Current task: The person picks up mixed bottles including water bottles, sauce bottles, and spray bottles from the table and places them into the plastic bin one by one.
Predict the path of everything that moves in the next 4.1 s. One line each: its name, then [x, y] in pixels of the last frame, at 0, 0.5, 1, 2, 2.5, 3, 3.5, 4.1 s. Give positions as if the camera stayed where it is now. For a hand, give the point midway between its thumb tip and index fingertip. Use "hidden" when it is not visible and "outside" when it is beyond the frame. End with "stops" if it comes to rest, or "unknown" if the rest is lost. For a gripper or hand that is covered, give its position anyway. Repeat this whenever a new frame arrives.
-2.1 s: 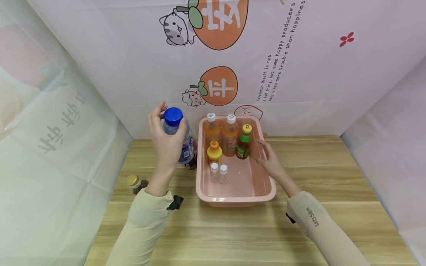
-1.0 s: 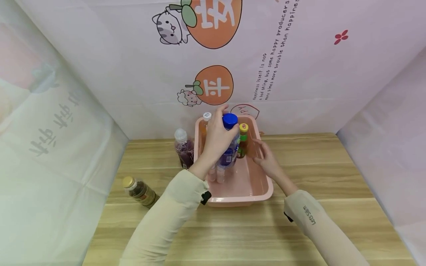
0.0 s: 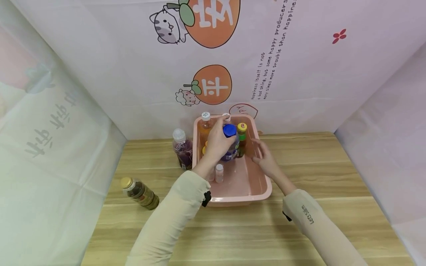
blue-capped purple drink bottle: [229, 146] [227, 154] stops
left hand: [236, 126] [233, 136] [234, 137] [232, 134] [231, 134] [228, 131] [218, 121] [191, 119]

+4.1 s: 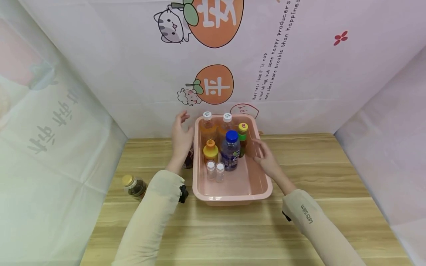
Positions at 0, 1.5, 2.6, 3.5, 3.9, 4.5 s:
white-capped purple juice bottle: [188, 158] [185, 150] [182, 139] [194, 117] [214, 128] [235, 149]
left hand: [193, 119] [184, 129] [176, 117] [192, 91] [215, 97] [240, 120]

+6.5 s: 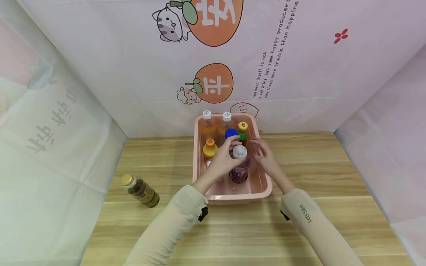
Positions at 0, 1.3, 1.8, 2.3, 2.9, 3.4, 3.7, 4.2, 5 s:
left hand: [246, 147] [244, 144] [235, 140] [228, 138] [205, 142] [176, 142] [160, 148] [140, 158] [132, 167]

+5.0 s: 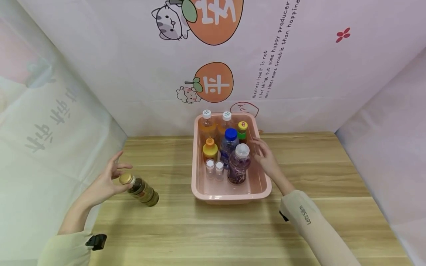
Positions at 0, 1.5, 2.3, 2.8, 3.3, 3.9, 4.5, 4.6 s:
gold-capped tea bottle: [141, 190] [152, 179] [152, 179] [153, 176] [159, 162] [175, 146] [202, 150] [207, 154]
left hand: [131, 166] [142, 157] [146, 157] [143, 154] [147, 138] [167, 117] [202, 120] [207, 124]

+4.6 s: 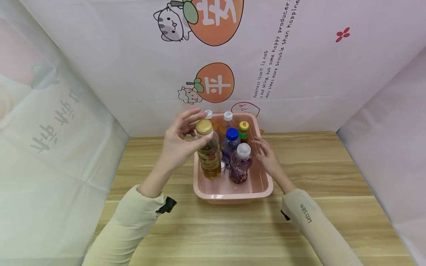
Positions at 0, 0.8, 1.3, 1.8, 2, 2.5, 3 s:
gold-capped tea bottle: [209, 151] [218, 171] [215, 176] [215, 176] [214, 176] [214, 176] hidden
left hand: [209, 123] [226, 152] [223, 160] [221, 160] [221, 160] [219, 156] unknown

